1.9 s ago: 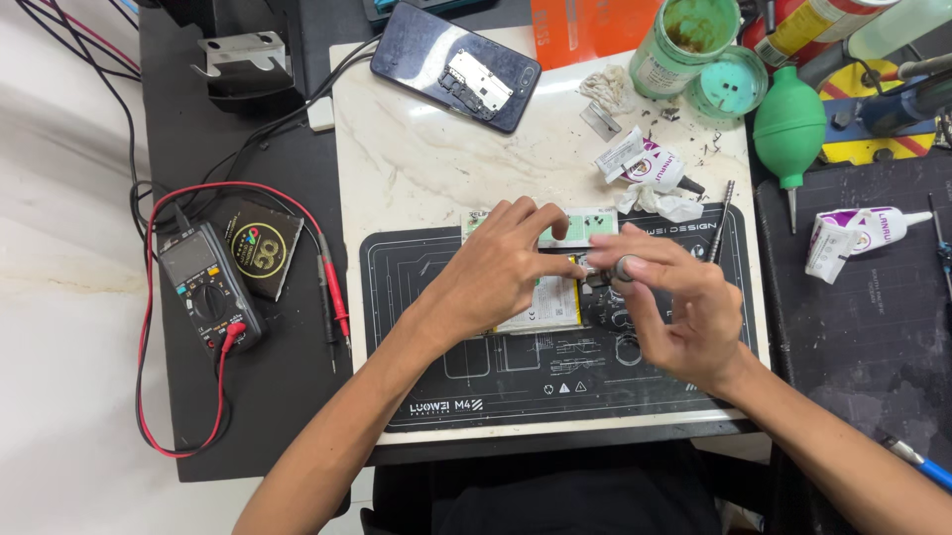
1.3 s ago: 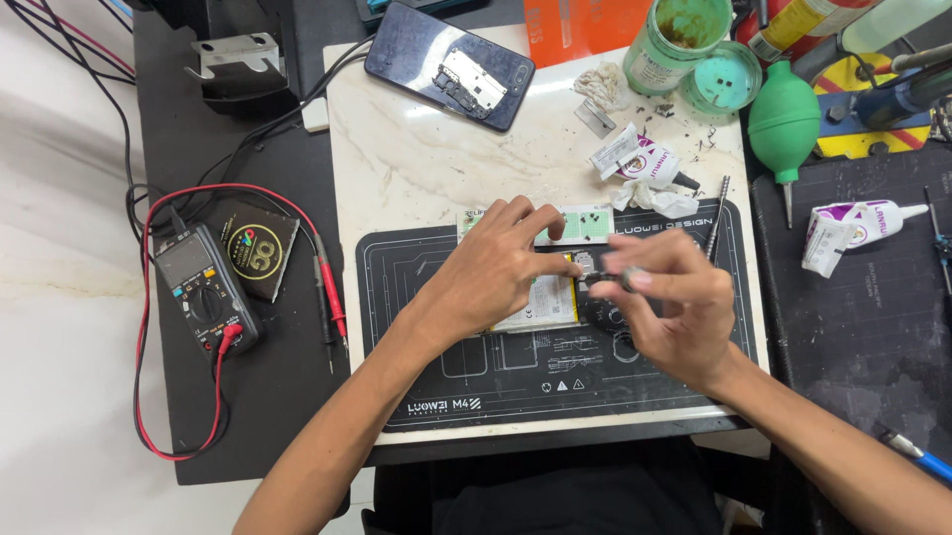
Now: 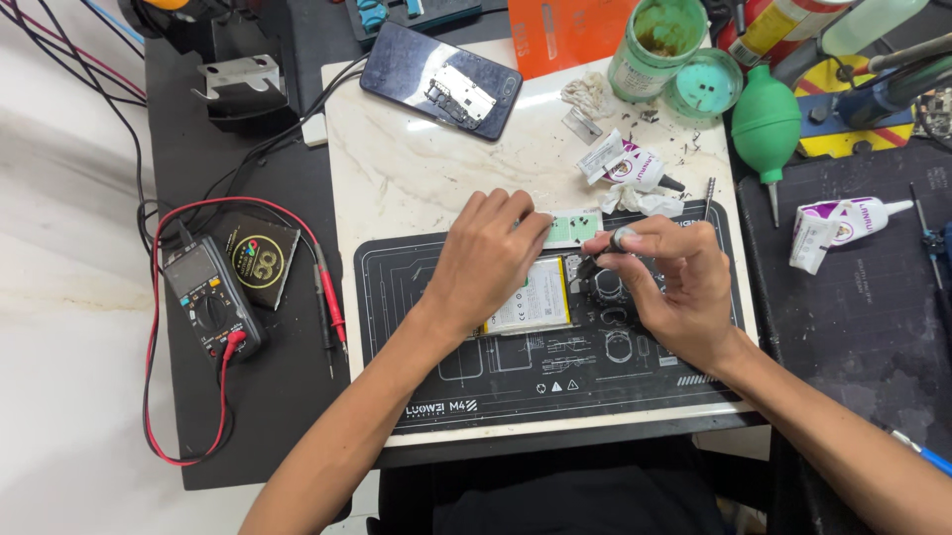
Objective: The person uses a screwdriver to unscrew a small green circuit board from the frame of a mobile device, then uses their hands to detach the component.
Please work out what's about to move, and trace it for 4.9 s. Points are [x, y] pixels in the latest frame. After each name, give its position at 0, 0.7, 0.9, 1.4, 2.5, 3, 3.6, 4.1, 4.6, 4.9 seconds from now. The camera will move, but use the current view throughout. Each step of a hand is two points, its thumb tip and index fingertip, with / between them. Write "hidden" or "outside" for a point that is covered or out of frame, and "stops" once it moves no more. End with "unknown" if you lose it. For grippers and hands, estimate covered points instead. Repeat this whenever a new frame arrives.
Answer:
black precision screwdriver: [607, 248] [655, 255] [664, 271] [650, 287] [636, 291] [620, 302] [628, 306] [628, 303] [621, 290] [624, 293]
left hand: [540, 236]/[540, 224] [552, 255]/[547, 247] [555, 262]/[560, 264] [547, 255]/[561, 276] [550, 249]/[559, 275] [553, 261]/[563, 286] [556, 261]/[565, 286] [557, 261]/[566, 286] [546, 249]/[558, 273] [547, 253]/[562, 277]
right hand: [613, 263]/[634, 238] [672, 260]/[736, 245] [677, 283]/[756, 270] [668, 297]/[752, 301] [644, 299]/[714, 298] [618, 315]/[689, 304] [647, 314]/[691, 316] [646, 312]/[685, 313] [634, 289]/[702, 306] [654, 288]/[710, 304]

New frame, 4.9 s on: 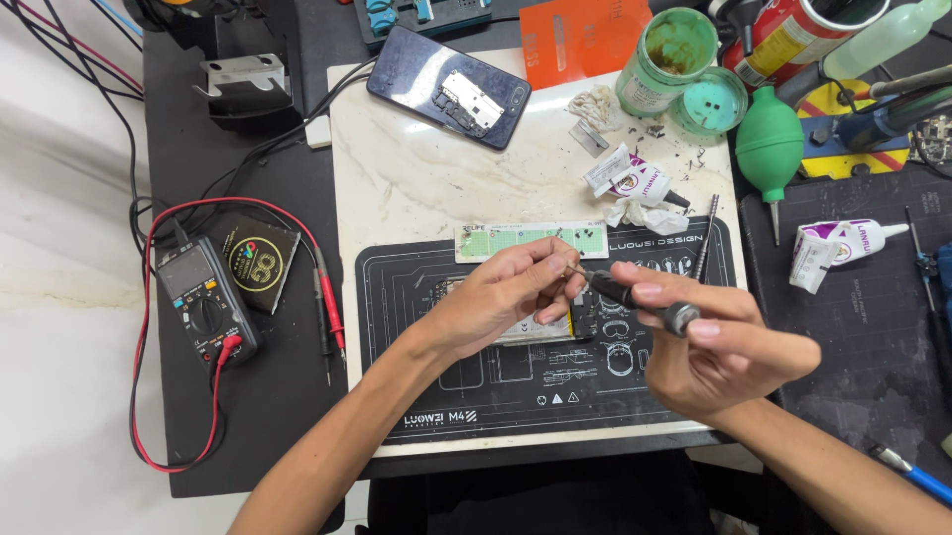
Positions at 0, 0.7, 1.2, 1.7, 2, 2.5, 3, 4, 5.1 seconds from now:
black precision screwdriver: [637, 299] [627, 293] [638, 285] [626, 245] [619, 248] [608, 250] [616, 242] [618, 257] [660, 264]
left hand: [558, 257]/[571, 282] [557, 252]/[575, 275] [540, 261]/[573, 242] [553, 302]/[582, 287] [552, 302]/[580, 285] [556, 303]/[579, 286] [537, 275]/[558, 271] [561, 235]/[554, 225] [556, 264]/[540, 252]
right hand: [665, 295]/[724, 311] [622, 301]/[696, 316] [651, 291]/[674, 276] [643, 253]/[660, 235] [620, 254]/[654, 232] [609, 260]/[641, 236] [623, 257]/[645, 233] [600, 262]/[639, 243] [678, 273]/[751, 260]

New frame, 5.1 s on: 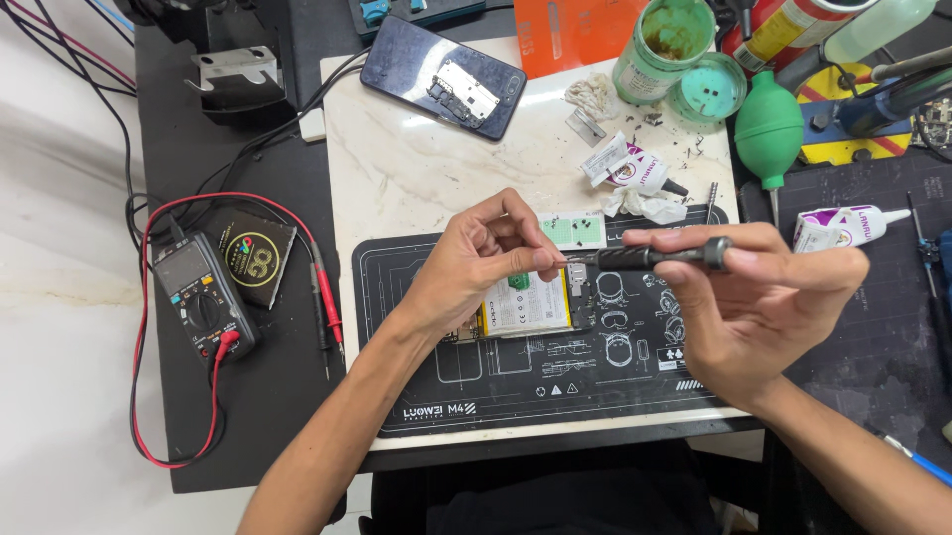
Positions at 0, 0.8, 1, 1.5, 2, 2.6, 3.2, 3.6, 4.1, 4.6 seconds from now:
black precision screwdriver: [654, 257] [656, 251] [668, 254] [686, 291] [646, 315] [622, 324] [610, 317] [622, 318] [617, 321] [621, 286]
left hand: [549, 258]/[533, 246] [561, 270]/[544, 255] [547, 241]/[557, 207] [537, 342]/[579, 318] [539, 343]/[572, 316] [542, 345]/[569, 323] [545, 344]/[569, 323] [541, 345]/[569, 321] stops
right hand: [673, 266]/[748, 252] [668, 256]/[741, 233] [677, 262]/[751, 233] [697, 303]/[769, 279] [658, 336]/[696, 309] [612, 341]/[645, 317] [624, 334]/[643, 312] [618, 326]/[660, 304] [624, 322]/[650, 309] [627, 281]/[650, 251]

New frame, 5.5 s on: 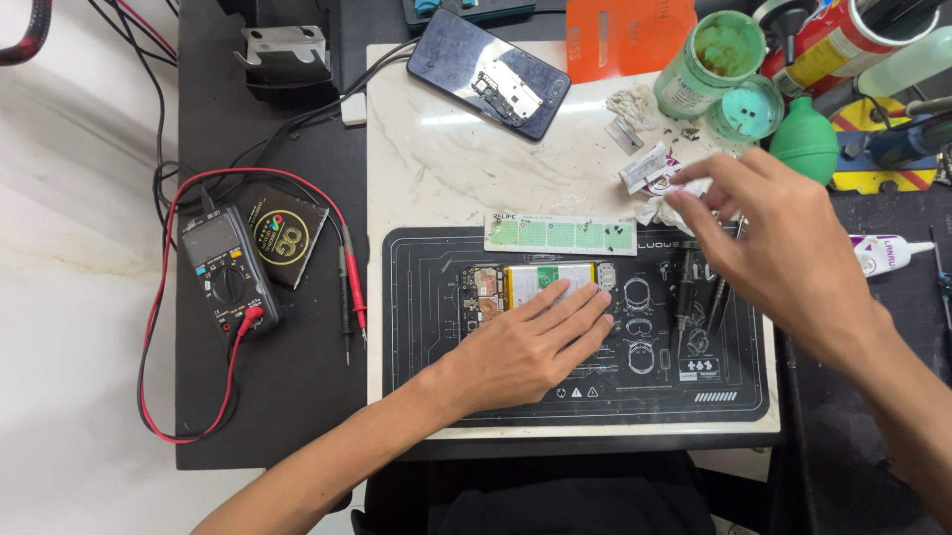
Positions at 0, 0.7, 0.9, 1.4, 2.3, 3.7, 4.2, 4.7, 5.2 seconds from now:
silver and black motherboard cover plate: [506, 92] [515, 106] [513, 108] [485, 228] [521, 284] [491, 307] stops
left hand: [574, 349]/[601, 317] [560, 328]/[574, 303] [476, 264]/[500, 244] [452, 223]/[460, 186] [446, 273]/[439, 237] [433, 335]/[462, 309] [437, 336]/[462, 308] [449, 334]/[468, 300] [462, 338]/[470, 314]
right hand: [672, 201]/[681, 180] [509, 137]/[535, 80] [510, 140]/[525, 90] [488, 232]/[479, 221] [531, 326]/[514, 266] [510, 346]/[492, 291] [512, 346]/[492, 291] [509, 348]/[491, 293] [520, 342]/[509, 271]

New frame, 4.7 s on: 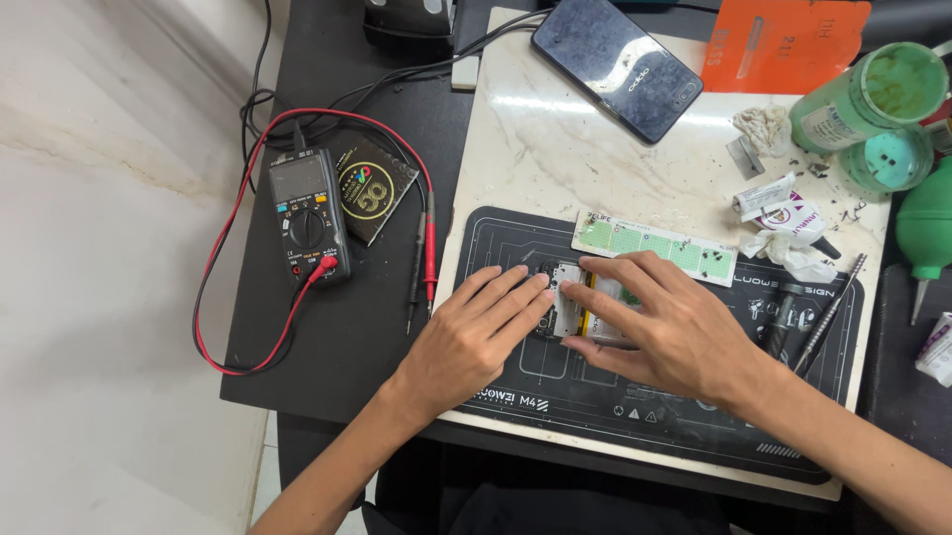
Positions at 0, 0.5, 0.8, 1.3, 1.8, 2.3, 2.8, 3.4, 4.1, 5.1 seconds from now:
silver and black motherboard cover plate: [561, 302] [560, 302] [561, 301] [561, 299] [562, 300] [560, 298] [564, 299] [563, 299] [563, 301] [607, 273]
left hand: [516, 321]/[545, 290] [527, 327]/[542, 305] [517, 322]/[550, 293] [544, 335]/[559, 293] [542, 337]/[559, 293] [539, 326]/[550, 290] [537, 333]/[548, 305] [527, 341]/[544, 320] [512, 336]/[536, 326] [496, 335]/[531, 317]
right hand: [576, 348]/[571, 288] [591, 345]/[598, 269] [579, 360]/[578, 274] [585, 360]/[579, 276] [583, 348]/[575, 273] [580, 346]/[584, 274] [583, 329]/[590, 290] [577, 332]/[571, 262] [576, 328]/[572, 265] [625, 278]/[623, 254]

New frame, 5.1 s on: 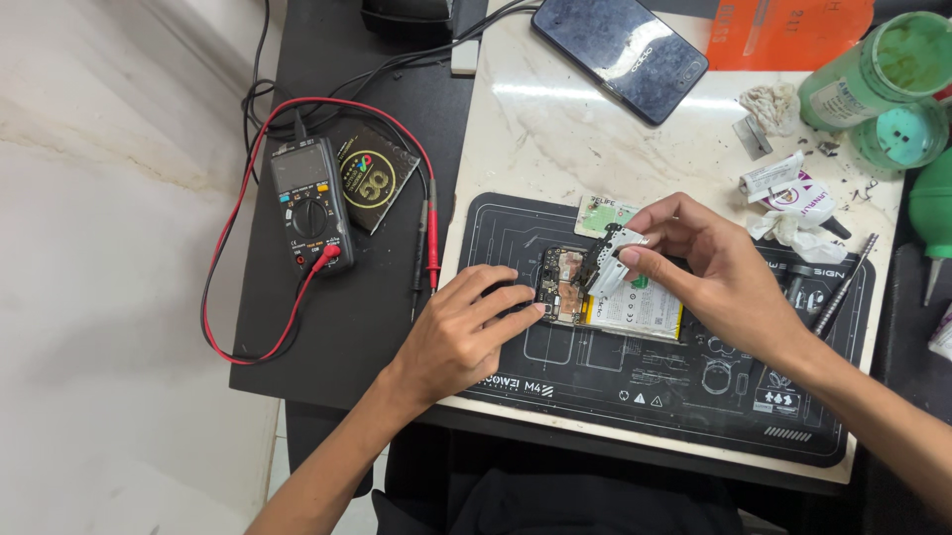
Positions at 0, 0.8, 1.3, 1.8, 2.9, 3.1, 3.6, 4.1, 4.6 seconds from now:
silver and black motherboard cover plate: [611, 260] [573, 288] [565, 288] [566, 285] [563, 286] stops
left hand: [499, 325]/[534, 306] [505, 319]/[529, 303] [505, 327]/[541, 310] [512, 329]/[546, 310] [527, 325]/[544, 326] [514, 331]/[552, 314] [510, 324]/[555, 283] [512, 325]/[556, 283] [517, 333]/[554, 280]
right hand: [629, 265]/[628, 241] [586, 289]/[586, 259] [579, 291]/[578, 260] [573, 286]/[577, 256] [611, 284]/[590, 255] [640, 290]/[605, 252] [614, 299]/[571, 252] [605, 292]/[565, 252] [604, 300]/[563, 256]

